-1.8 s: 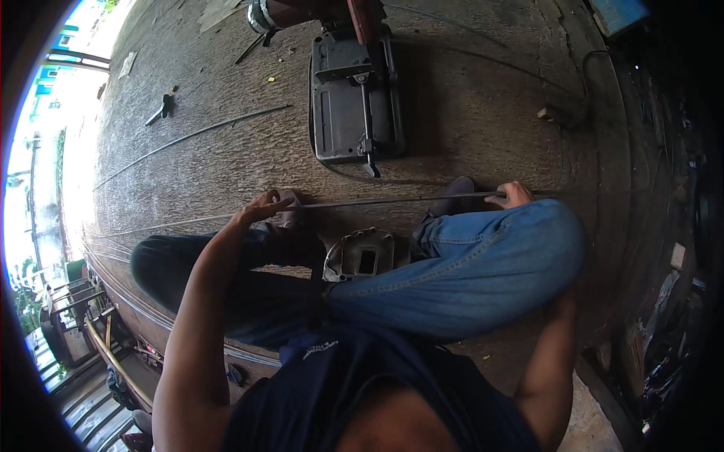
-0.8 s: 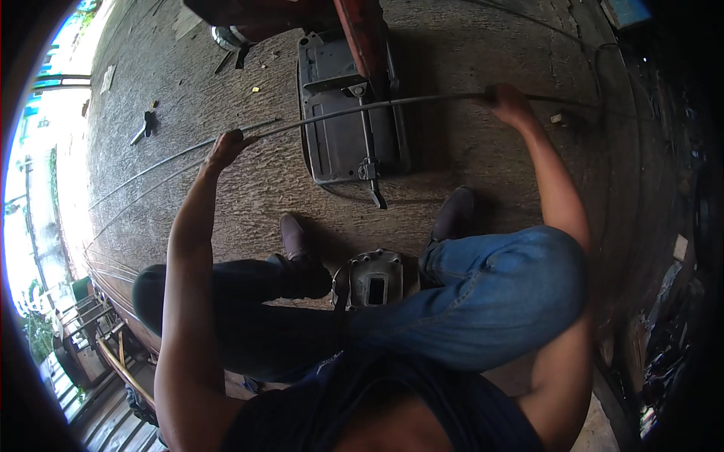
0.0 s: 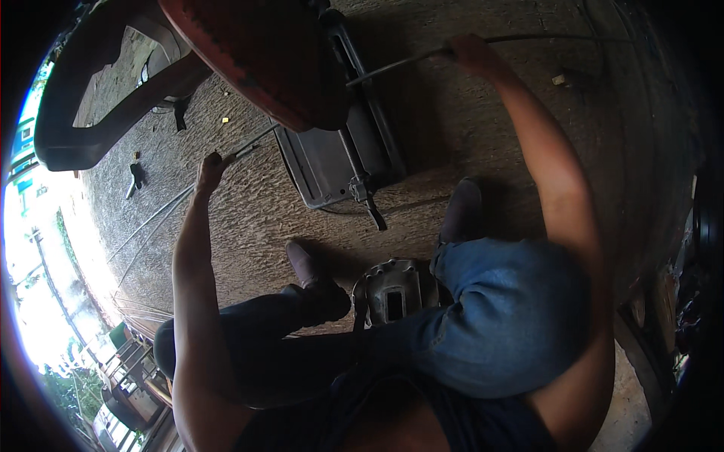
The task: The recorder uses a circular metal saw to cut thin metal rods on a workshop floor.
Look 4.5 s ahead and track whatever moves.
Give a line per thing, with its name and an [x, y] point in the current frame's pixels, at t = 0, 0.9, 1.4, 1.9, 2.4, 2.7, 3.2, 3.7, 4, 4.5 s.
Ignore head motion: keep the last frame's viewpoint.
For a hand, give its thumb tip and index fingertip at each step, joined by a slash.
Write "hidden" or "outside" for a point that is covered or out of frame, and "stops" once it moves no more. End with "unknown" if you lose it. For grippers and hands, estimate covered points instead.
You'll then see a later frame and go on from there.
long thin metal rod: [373, 73] [395, 81] [395, 81] [395, 81] [395, 81] [395, 81] [375, 77] [383, 75] [382, 80] [391, 79]
red chop saw head with handle: [215, 51] [215, 51] [215, 39] [259, 72] [292, 67] [284, 70] [251, 92] [262, 95] [268, 102] [274, 111]
right hand: [434, 58]/[451, 52] [492, 84]/[495, 75] [608, 145]/[609, 136] [626, 145]/[627, 126] [450, 56]/[444, 53] [428, 76]/[419, 78] [392, 64]/[390, 66] [394, 67]/[394, 68] [386, 66]/[386, 67] [382, 65]/[383, 66]

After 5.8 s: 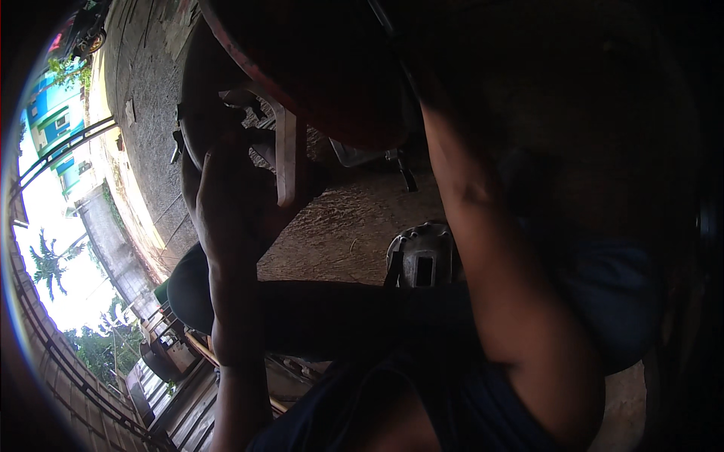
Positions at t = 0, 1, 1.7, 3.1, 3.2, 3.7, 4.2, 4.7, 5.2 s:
red chop saw head with handle: [281, 77] [259, 131] [286, 97] [302, 84] [308, 74] [321, 75] [286, 94] [292, 87] [291, 81]
left hand: [251, 156]/[237, 133] [217, 146]/[216, 130] [241, 107]/[245, 97] [248, 122]/[247, 112] [244, 114]/[252, 106] [260, 109]/[260, 95] [230, 127]/[231, 110] [235, 121]/[240, 109] [234, 120]/[237, 110]
right hand: [403, 27]/[408, 28] [399, 133]/[403, 127] [403, 172]/[416, 155] [403, 150]/[387, 152] [407, 146]/[403, 144] [415, 147]/[401, 148] [398, 148]/[396, 146] [395, 166]/[398, 158] [396, 161]/[416, 144]

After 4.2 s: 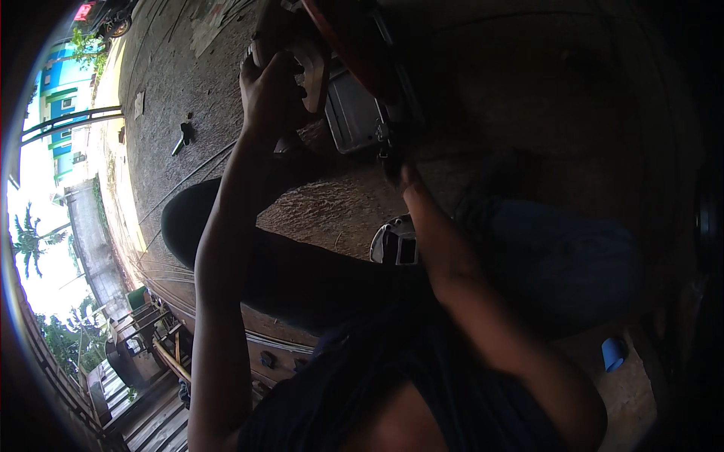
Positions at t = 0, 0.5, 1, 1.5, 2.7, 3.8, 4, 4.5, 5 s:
red chop saw head with handle: [330, 47] [336, 43] [334, 42] [345, 38] [343, 38] [334, 47] [334, 45] [327, 50] [344, 39]
metal vise screw with crank handle: [391, 157] [395, 150] [389, 158] [397, 155] [400, 155] [399, 149] [399, 149] [391, 152] [410, 139]
left hand: [289, 55]/[287, 53] [296, 50]/[294, 52] [291, 54]/[290, 55] [300, 46]/[304, 46] [302, 48]/[304, 46] [301, 48]/[305, 49] [302, 48]/[304, 48] [294, 51]/[295, 52] [293, 50]/[301, 54]
right hand: [393, 141]/[392, 143] [390, 155]/[393, 151] [392, 149]/[409, 137] [398, 151]/[408, 149] [409, 143]/[414, 150] [395, 137]/[394, 143] [401, 137]/[396, 140] [421, 129]/[423, 135] [429, 127]/[436, 134]

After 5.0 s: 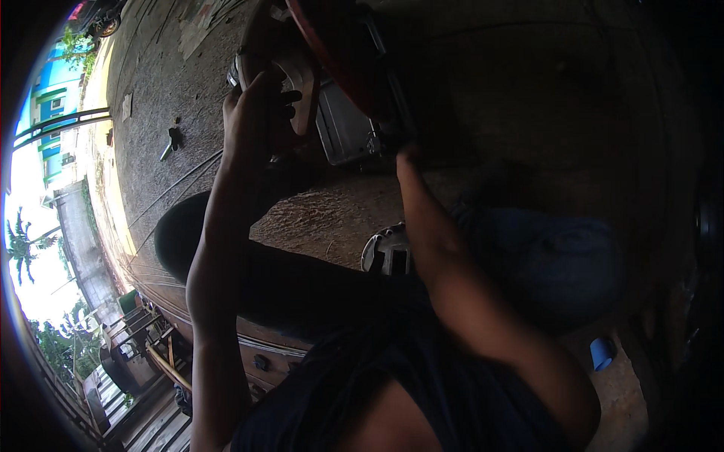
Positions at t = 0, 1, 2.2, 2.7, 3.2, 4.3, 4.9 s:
red chop saw head with handle: [315, 61] [250, 32] [260, 28] [264, 22] [258, 25] [276, 38] [286, 44]
left hand: [261, 78]/[270, 80] [232, 32]/[239, 11] [216, 21]/[227, 4] [235, 32]/[240, 11] [233, 40]/[235, 20] [250, 74]/[261, 79] [263, 79]/[278, 80]
right hand: [407, 135]/[415, 141] outside outside outside [249, 0]/outside [263, 43]/[297, 16] [295, 40]/[309, 24]

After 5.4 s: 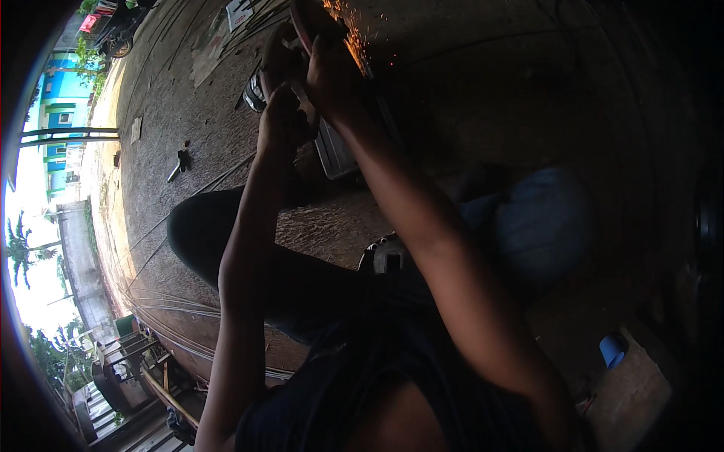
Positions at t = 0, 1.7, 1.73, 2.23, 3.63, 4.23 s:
right hand: [310, 63]/[328, 39] [312, 61]/[323, 53] stops

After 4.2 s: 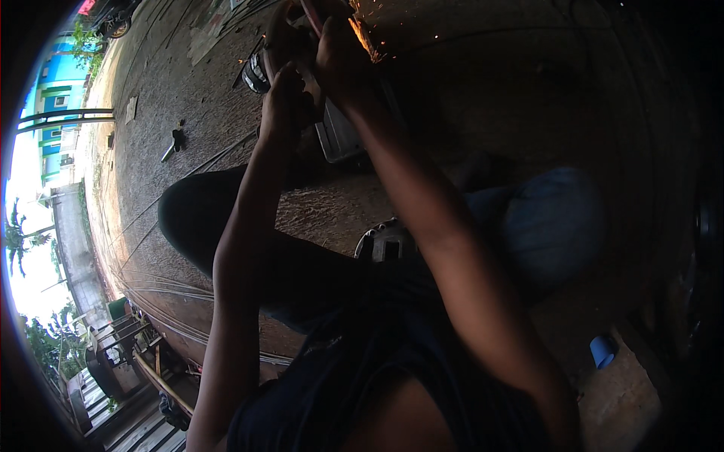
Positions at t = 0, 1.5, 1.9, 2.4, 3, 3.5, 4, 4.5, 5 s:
left hand: [290, 69]/[301, 67] [293, 73]/[301, 68] [302, 81]/[296, 70] [304, 74]/[303, 72] [290, 70]/[305, 73] [295, 73]/[304, 73] [299, 80]/[301, 73] [309, 98]/[300, 73] [313, 100]/[301, 76]

